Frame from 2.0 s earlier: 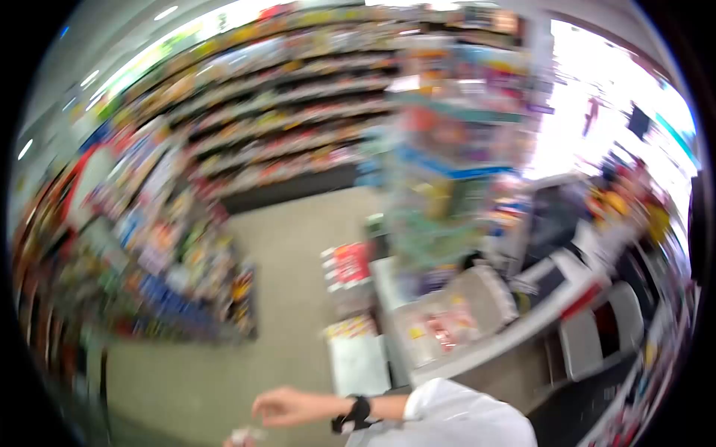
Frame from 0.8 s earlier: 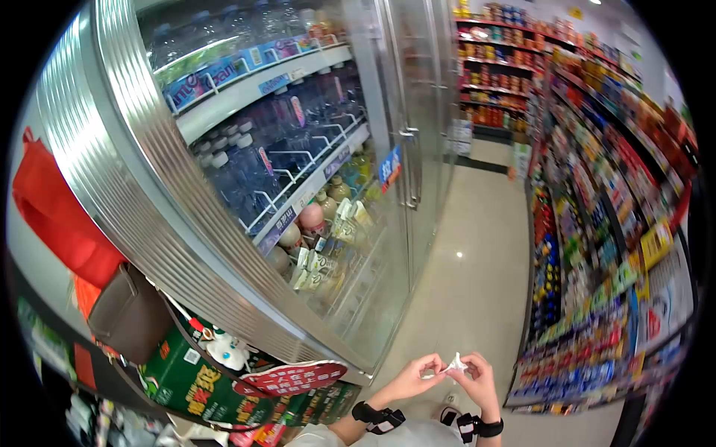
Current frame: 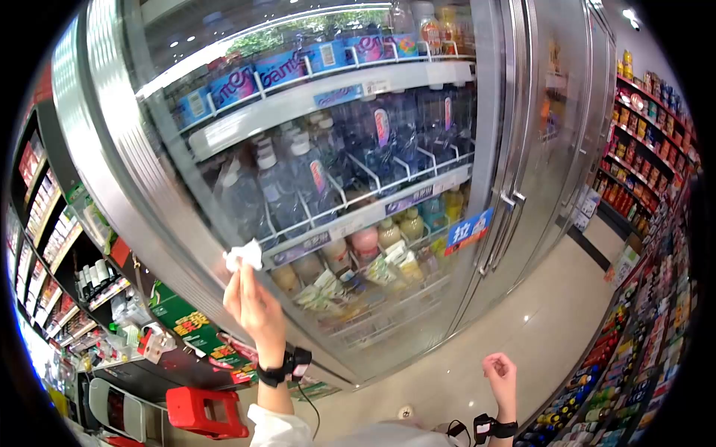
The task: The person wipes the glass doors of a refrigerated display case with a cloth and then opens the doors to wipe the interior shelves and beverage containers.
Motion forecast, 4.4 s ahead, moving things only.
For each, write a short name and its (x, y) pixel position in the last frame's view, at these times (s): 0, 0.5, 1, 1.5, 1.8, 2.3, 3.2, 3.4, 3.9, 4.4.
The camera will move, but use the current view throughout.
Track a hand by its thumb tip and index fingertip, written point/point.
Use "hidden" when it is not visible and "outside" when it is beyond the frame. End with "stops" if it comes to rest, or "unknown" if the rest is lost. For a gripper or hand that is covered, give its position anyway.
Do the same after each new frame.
small crumpled white wiping cloth: (244, 256) (377, 333) (525, 228) (574, 204) (567, 191) (561, 186) (568, 121) (576, 136) (555, 138) (525, 172)
left hand: (253, 282)/(245, 264) (373, 354)/(374, 332) (535, 244)/(508, 219) (579, 208)/(566, 191) (570, 191)/(562, 186) (563, 191)/(559, 186) (569, 132)/(571, 123) (580, 145)/(581, 137) (556, 149)/(559, 140) (527, 182)/(527, 170)
right hand: (485, 361)/(486, 362) (477, 317)/(476, 317) (573, 292)/(573, 293) (603, 286)/(603, 289) (606, 244)/(607, 245) (590, 183)/(594, 180) (575, 165)/(576, 172) stops

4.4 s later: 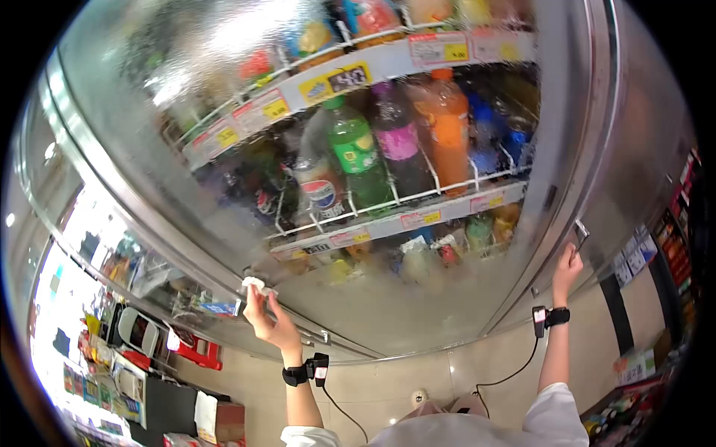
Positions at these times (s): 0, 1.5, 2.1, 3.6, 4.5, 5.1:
small crumpled white wiping cloth: (256, 286) (314, 294) (332, 280) (521, 246) (373, 295) (313, 317)
left hand: (270, 296)/(252, 286) (326, 304)/(319, 297) (347, 296)/(340, 283) (522, 259)/(525, 249) (375, 303)/(375, 297) (319, 323)/(313, 318)

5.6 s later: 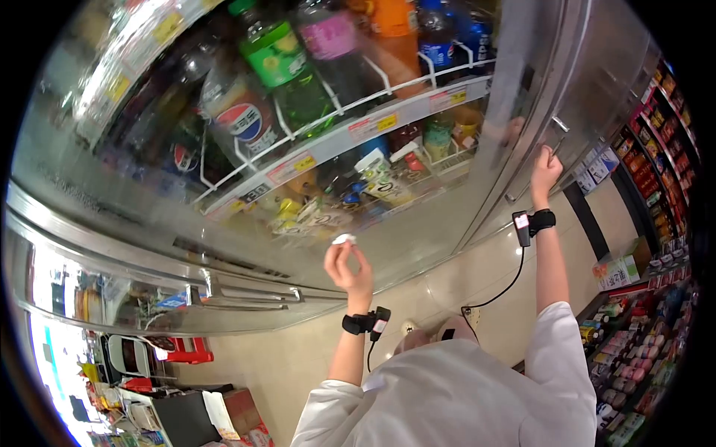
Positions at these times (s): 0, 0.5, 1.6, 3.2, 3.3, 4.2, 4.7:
small crumpled white wiping cloth: (345, 239) (492, 181) outside (471, 4) hidden (512, 70) hidden
left hand: (353, 247)/(349, 240) (484, 207)/(492, 183) outside (454, 23)/(460, 1) unknown
right hand: (543, 146)/(537, 148) (540, 148)/(539, 162) (538, 155)/(538, 165) (537, 154)/(536, 162) (536, 153)/(536, 163) stops

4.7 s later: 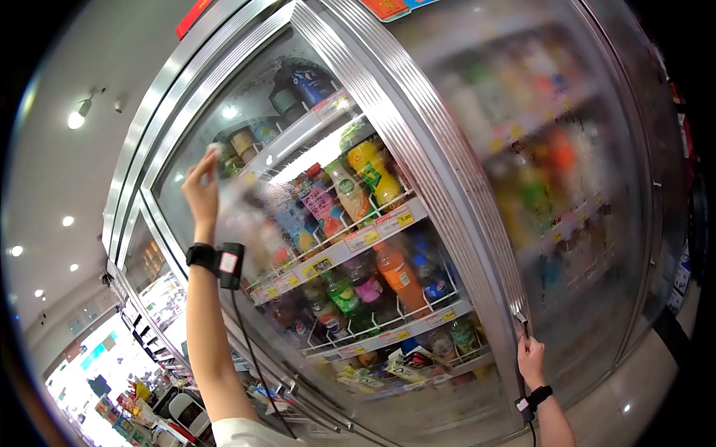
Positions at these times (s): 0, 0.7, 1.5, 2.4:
small crumpled white wiping cloth: (214, 150) (333, 178) (195, 261) (233, 251)
left hand: (211, 169)/(214, 151) (319, 211)/(334, 182) (202, 273)/(196, 261) (232, 258)/(223, 248)
right hand: (522, 337)/(526, 349) (523, 336)/(527, 347) (523, 338)/(529, 339) (236, 258)/(227, 243)

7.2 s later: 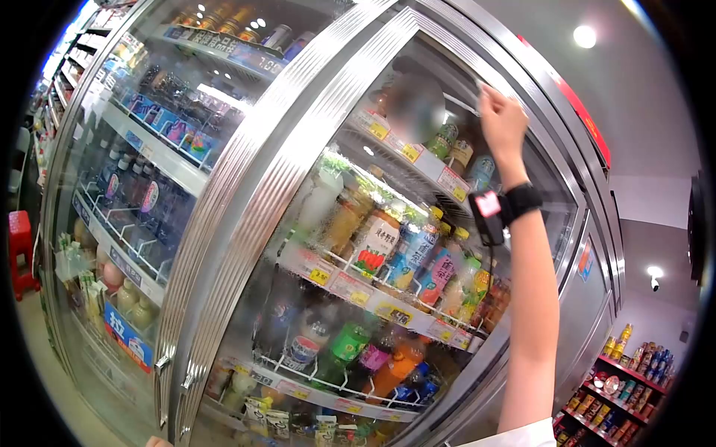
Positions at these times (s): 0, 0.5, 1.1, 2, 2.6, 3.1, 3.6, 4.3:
small crumpled white wiping cloth: (481, 85) (433, 99) (344, 134) (368, 126) (382, 122) (359, 117) (237, 396) (298, 393)

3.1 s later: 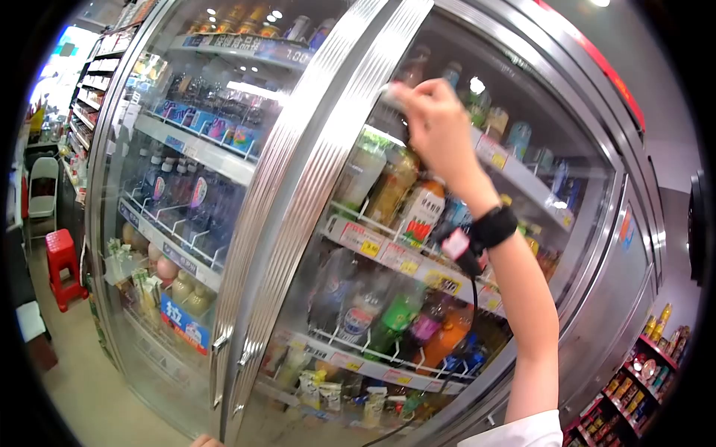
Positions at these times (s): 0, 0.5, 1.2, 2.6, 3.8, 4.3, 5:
small crumpled white wiping cloth: (390, 95) (291, 368) (349, 362) (375, 399) (473, 373) (411, 425) (478, 401)
right hand: (411, 107)/(394, 88) (309, 381)/(301, 368) (369, 373)/(359, 363) (391, 406)/(385, 398) (463, 383)/(468, 375) (419, 433)/(414, 427) (482, 412)/(482, 405)

